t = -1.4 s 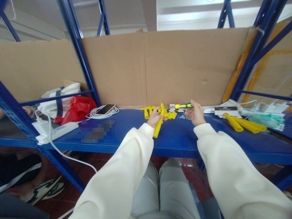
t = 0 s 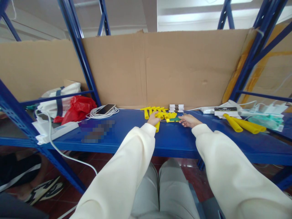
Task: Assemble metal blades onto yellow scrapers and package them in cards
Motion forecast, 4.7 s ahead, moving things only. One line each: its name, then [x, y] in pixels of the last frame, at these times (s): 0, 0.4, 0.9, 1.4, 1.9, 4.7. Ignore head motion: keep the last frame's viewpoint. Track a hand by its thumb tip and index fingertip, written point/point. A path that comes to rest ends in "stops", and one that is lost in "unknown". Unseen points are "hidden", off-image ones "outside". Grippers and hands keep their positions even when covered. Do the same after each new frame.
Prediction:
black and white packaging card: hidden hidden hidden hidden [176, 107] [166, 104]
left hand: [162, 120]/[159, 112] [160, 116]/[158, 111] [161, 116]/[165, 116] [161, 119]/[165, 118] [162, 120]/[165, 120] unknown
right hand: [175, 117]/[178, 117] [174, 114]/[178, 115] [181, 110]/[183, 110] [180, 107]/[182, 103] [177, 107]/[179, 107] [171, 106]/[173, 109]

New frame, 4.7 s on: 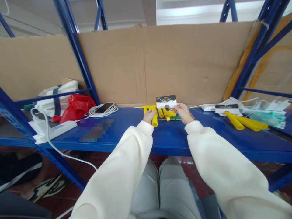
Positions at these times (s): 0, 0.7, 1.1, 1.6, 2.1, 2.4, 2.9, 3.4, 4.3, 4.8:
yellow scraper: hidden [146, 107] [156, 113] [172, 121] [176, 121] [177, 122] [168, 123] [166, 123] [165, 121] [172, 121]
black and white packaging card: [166, 102] [160, 106] [161, 106] [164, 104] [169, 107] [168, 107] [166, 108] [167, 108] [164, 106] [163, 105]
right hand: [171, 104]/[173, 106] [166, 106]/[168, 108] [165, 107]/[168, 109] [168, 107]/[171, 108] [175, 107]/[179, 105] [175, 108]/[178, 104] [169, 110]/[173, 108] [170, 110]/[173, 108] [162, 113]/[163, 109] [165, 115]/[162, 111]

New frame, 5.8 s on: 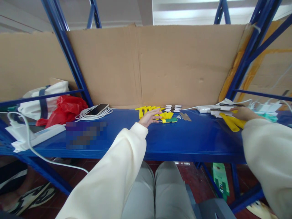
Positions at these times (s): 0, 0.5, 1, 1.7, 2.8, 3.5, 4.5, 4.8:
yellow scraper: [237, 113] [231, 115] [231, 120] [241, 121] stops
yellow scraper: [141, 113] [141, 113] [141, 113] [141, 113] [145, 109] [161, 104] [163, 114] [158, 116]
left hand: [159, 110]/[162, 108] [161, 113]/[163, 109] [161, 113]/[164, 111] [152, 116]/[155, 115] [143, 111]/[144, 107] [152, 109]/[151, 107] [157, 120]/[160, 114] [156, 119]/[159, 113]
right hand: [233, 112]/[229, 111] [232, 115]/[225, 112] [234, 113]/[225, 113] [186, 100]/[182, 101] [170, 115]/[166, 114] [169, 109]/[169, 107] [169, 108]/[170, 108] [168, 112]/[166, 110]

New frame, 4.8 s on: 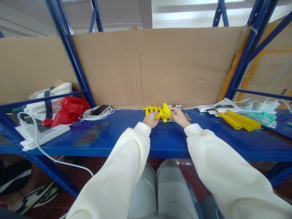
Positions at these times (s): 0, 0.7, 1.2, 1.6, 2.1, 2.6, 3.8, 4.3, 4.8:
metal blade: hidden [185, 115] [186, 115] [186, 115] [187, 116] [187, 113] [165, 116] [164, 115] [162, 115]
right hand: [169, 112]/[167, 110] [186, 113]/[185, 114] [185, 115]/[189, 115] [185, 115]/[191, 115] [185, 114]/[191, 116] [187, 114]/[191, 114] [165, 119]/[171, 120] [165, 120]/[169, 119] [164, 120]/[165, 119]

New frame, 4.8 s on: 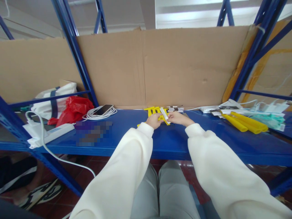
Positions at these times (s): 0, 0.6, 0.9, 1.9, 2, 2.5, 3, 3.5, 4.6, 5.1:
yellow clamp plate: hidden hidden hidden hidden hidden hidden hidden [173, 114] [175, 115] [179, 111]
right hand: [167, 121]/[168, 119] [165, 121]/[172, 120] [165, 120]/[172, 120] [164, 122]/[172, 121] [165, 120]/[173, 120] [177, 117]/[175, 118] [177, 118]/[175, 119] [174, 118]/[173, 118] [177, 118]/[178, 116] [179, 108]/[178, 109]

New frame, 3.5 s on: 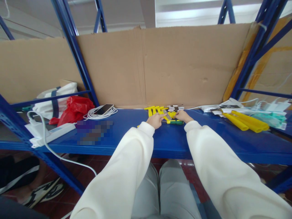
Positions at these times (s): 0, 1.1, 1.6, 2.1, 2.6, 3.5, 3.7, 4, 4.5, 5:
yellow clamp plate: [173, 114] [176, 114] [179, 110] [175, 110] [169, 112] [166, 115] stops
right hand: [175, 117]/[173, 117] [178, 117]/[178, 115] [179, 107]/[178, 108] [174, 109]/[174, 107] [164, 110]/[173, 112] [164, 113]/[171, 116] [163, 113]/[170, 116] [163, 114]/[169, 114] [163, 113]/[171, 113] [166, 112]/[173, 114]

